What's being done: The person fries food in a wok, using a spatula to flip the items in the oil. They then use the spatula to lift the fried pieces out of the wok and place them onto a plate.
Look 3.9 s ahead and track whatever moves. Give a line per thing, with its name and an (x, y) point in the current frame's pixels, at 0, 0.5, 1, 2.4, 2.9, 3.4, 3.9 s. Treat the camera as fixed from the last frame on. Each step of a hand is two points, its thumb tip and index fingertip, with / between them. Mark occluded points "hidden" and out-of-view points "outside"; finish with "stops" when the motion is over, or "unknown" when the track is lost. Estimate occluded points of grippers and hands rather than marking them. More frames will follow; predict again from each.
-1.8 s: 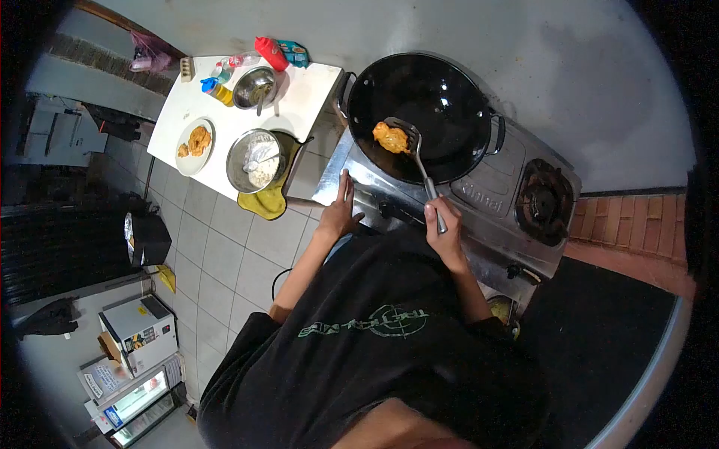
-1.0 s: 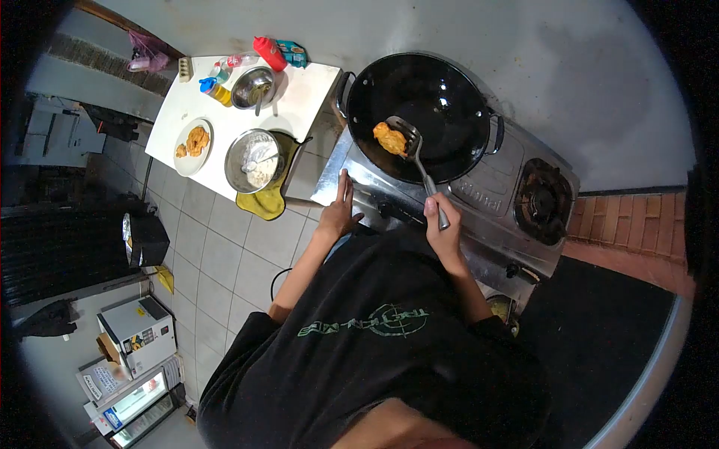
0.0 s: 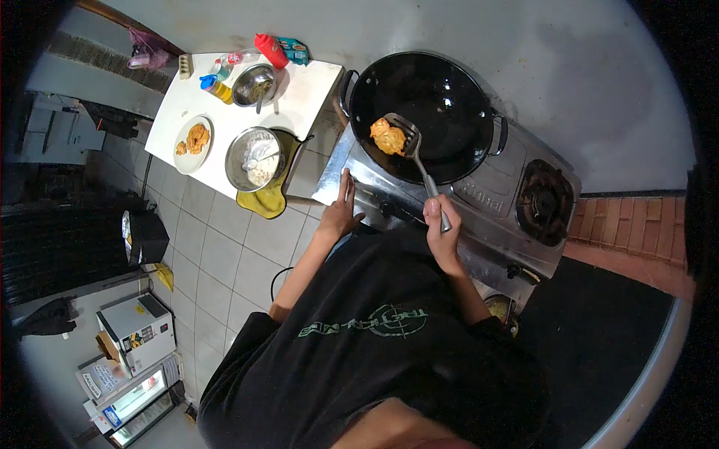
slotted metal spatula: (422, 168) (420, 169) (442, 172) (423, 167) (422, 165) (427, 164) (444, 164)
golden fried fritter: (388, 137) (388, 137) (403, 144) (389, 137) (392, 138) (398, 138) (414, 143)
right hand: (434, 198)/(430, 209) (429, 201)/(426, 208) (461, 193)/(456, 210) (438, 195)/(430, 208) (433, 193)/(427, 204) (441, 187)/(434, 202) (473, 173)/(468, 188)

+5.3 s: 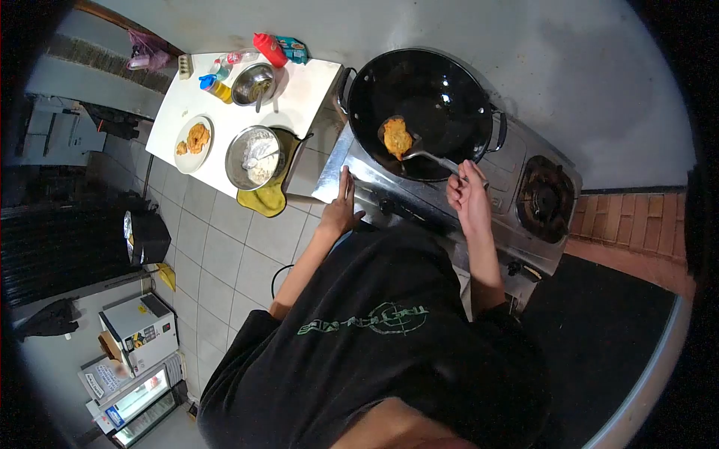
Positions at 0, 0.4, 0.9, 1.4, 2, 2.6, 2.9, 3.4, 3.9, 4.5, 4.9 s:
golden fried fritter: (397, 137) (397, 135) (398, 138) (405, 142) (405, 143) (396, 153) (396, 155) (390, 155) stops
right hand: (469, 158)/(465, 173) (455, 172)/(452, 191) (446, 182)/(442, 200) (444, 193)/(443, 203) (440, 200)/(439, 205) (439, 198)/(436, 207) (447, 194)/(441, 212) (440, 199)/(435, 211) stops

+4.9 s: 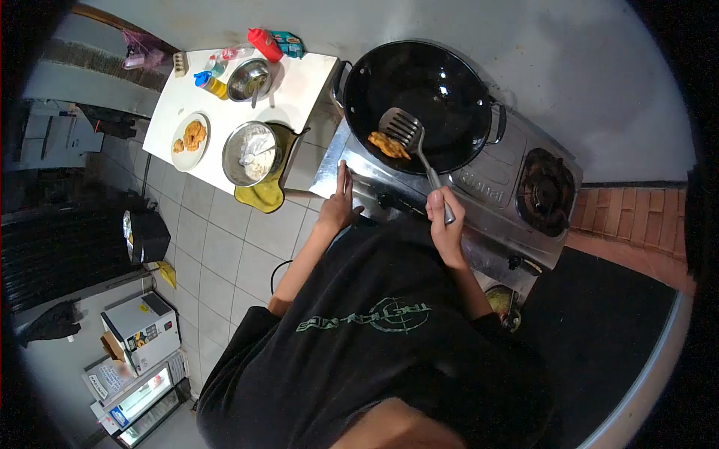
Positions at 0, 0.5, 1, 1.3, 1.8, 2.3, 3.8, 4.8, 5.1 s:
golden fried fritter: (389, 145) (391, 147) (386, 149) (388, 145) (403, 145) (409, 143) (390, 141) (395, 141) (400, 141)
left hand: (361, 207)/(347, 168) (361, 207)/(346, 168) (362, 206)/(346, 166) (362, 208)/(348, 167) (359, 205)/(351, 165) (347, 152)/(346, 166) (349, 144)/(348, 161) (342, 137)/(343, 163) (341, 138)/(343, 163)
right hand: (436, 191)/(432, 202) (437, 191)/(431, 206) (436, 194)/(430, 208) (434, 194)/(430, 205) (425, 203)/(425, 205) (424, 202)/(425, 202) (429, 195)/(427, 203) stops

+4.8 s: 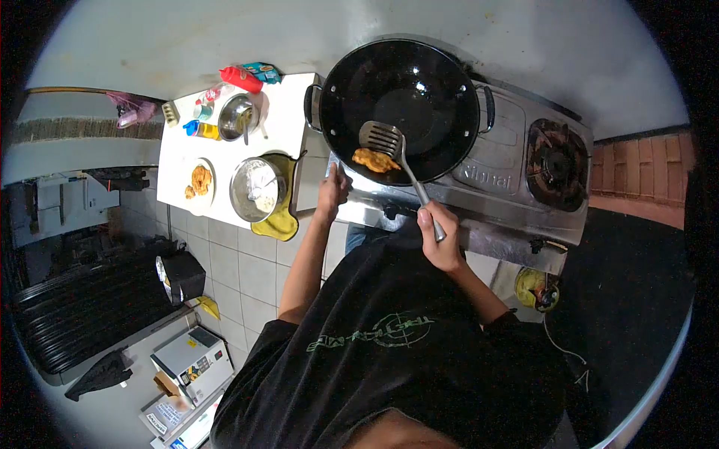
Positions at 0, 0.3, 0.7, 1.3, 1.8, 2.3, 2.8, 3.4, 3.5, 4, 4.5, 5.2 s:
slotted metal spatula: (407, 171) (411, 166) (409, 172) (421, 167) (419, 163) (423, 157) (419, 161) (429, 155) (428, 156) (427, 160) (428, 157) (409, 162)
right hand: (421, 209)/(423, 216) (423, 206)/(424, 212) (425, 212)/(426, 219) (446, 189)/(444, 210) (457, 158)/(456, 177) (464, 156)/(462, 173) (458, 157)/(458, 176) (467, 151)/(468, 170) (466, 152)/(466, 171) (466, 157)/(465, 176) (463, 164)/(462, 185) (439, 168)/(441, 191)

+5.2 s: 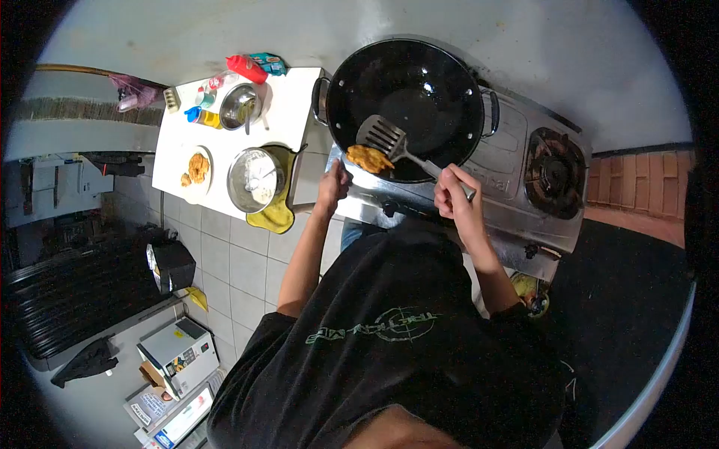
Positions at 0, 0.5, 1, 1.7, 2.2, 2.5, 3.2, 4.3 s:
slotted metal spatula: (415, 158) (418, 158) (427, 150) (448, 109) (428, 133) (415, 143) (403, 171) (416, 174)
golden fried fritter: (370, 158) (371, 155) (404, 105) (403, 112) (384, 129) (376, 132) (368, 142) (378, 148)
left hand: (335, 155)/(340, 178) (335, 155)/(341, 179) (336, 155)/(340, 179) (333, 161)/(340, 184) (322, 175)/(330, 198) (317, 182)/(326, 204) (306, 179)/(312, 202) (326, 167)/(334, 191)
right hand: (445, 166)/(444, 189) (456, 152)/(456, 171) (452, 152)/(455, 172) (459, 117)/(460, 122) (447, 132)/(447, 150) (437, 149)/(437, 167) (415, 206)/(415, 212) (432, 209)/(434, 212)

